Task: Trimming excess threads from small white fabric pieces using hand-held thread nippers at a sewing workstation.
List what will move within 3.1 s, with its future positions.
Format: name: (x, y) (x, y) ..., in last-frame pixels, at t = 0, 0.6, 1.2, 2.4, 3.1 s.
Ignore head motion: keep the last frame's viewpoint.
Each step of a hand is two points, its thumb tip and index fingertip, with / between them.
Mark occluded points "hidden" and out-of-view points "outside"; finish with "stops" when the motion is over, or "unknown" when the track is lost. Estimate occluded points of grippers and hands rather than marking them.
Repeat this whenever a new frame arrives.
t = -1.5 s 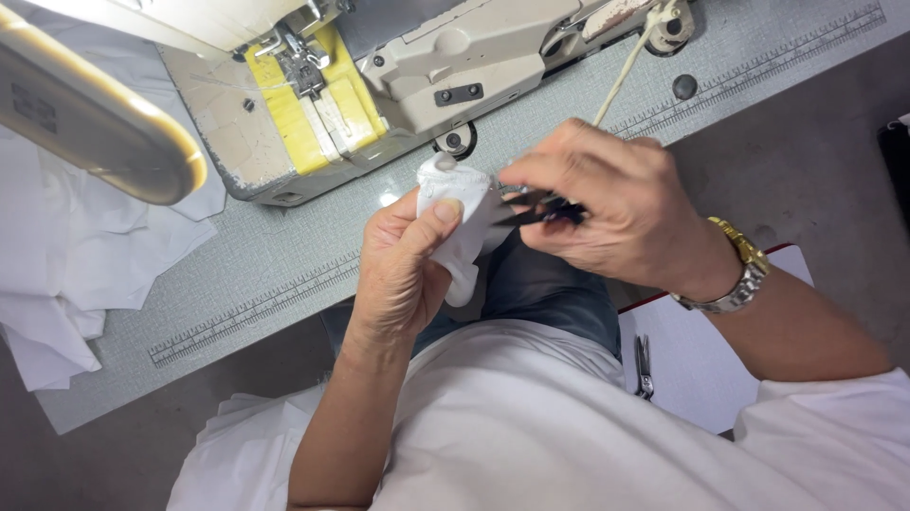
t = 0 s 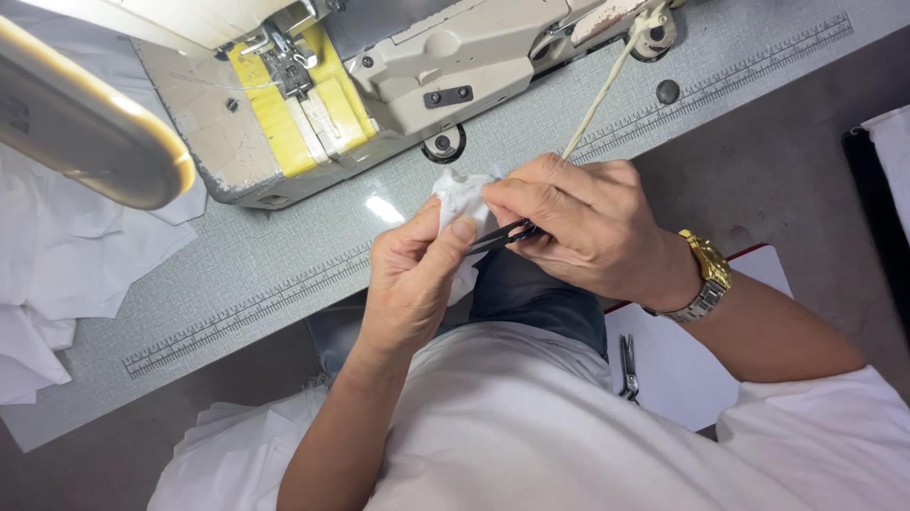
white fabric piece: (461, 213) (462, 231) (456, 234) (398, 277) (268, 312)
blue thread nippers on a cord: (509, 234) (638, 153) (508, 204) (547, 130) (547, 130)
left hand: (468, 223)/(481, 233) (456, 230)/(478, 231) (449, 223)/(465, 214) (374, 258)/(335, 229) (62, 255)/outside
right hand: (503, 228)/(490, 186) (587, 146)/(593, 142) (487, 221)/(496, 191) (447, 252)/(390, 228) (295, 171)/(267, 168)

